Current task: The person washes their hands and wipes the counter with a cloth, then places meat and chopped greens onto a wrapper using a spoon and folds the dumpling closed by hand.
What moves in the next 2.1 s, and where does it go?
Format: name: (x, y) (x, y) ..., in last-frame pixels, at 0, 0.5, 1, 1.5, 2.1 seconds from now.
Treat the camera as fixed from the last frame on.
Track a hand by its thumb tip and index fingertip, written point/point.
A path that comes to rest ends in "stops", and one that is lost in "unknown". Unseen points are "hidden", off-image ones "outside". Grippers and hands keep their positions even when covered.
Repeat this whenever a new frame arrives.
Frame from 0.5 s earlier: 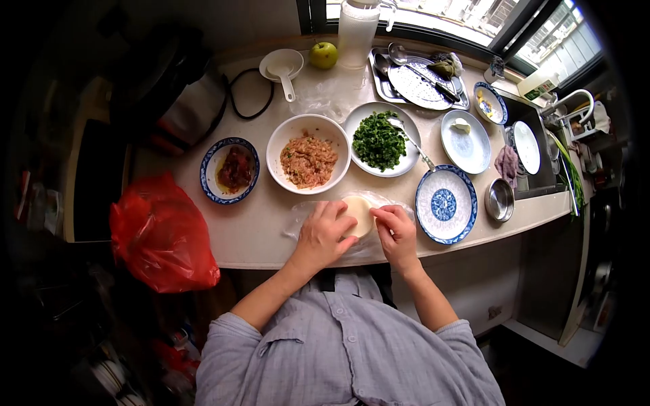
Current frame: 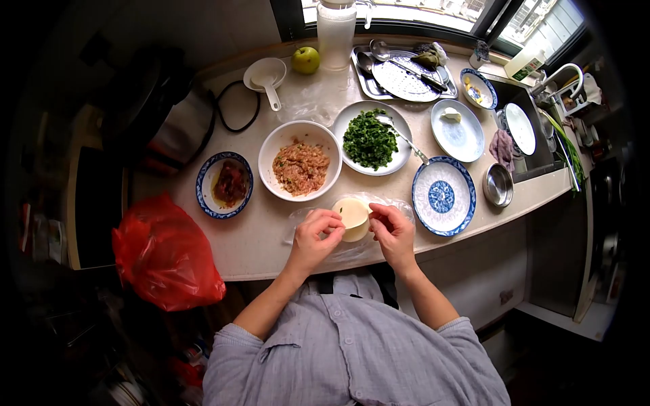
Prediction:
left hand: (342, 231)/(341, 227) (353, 222)/(345, 215) (339, 216)/(336, 202) stops

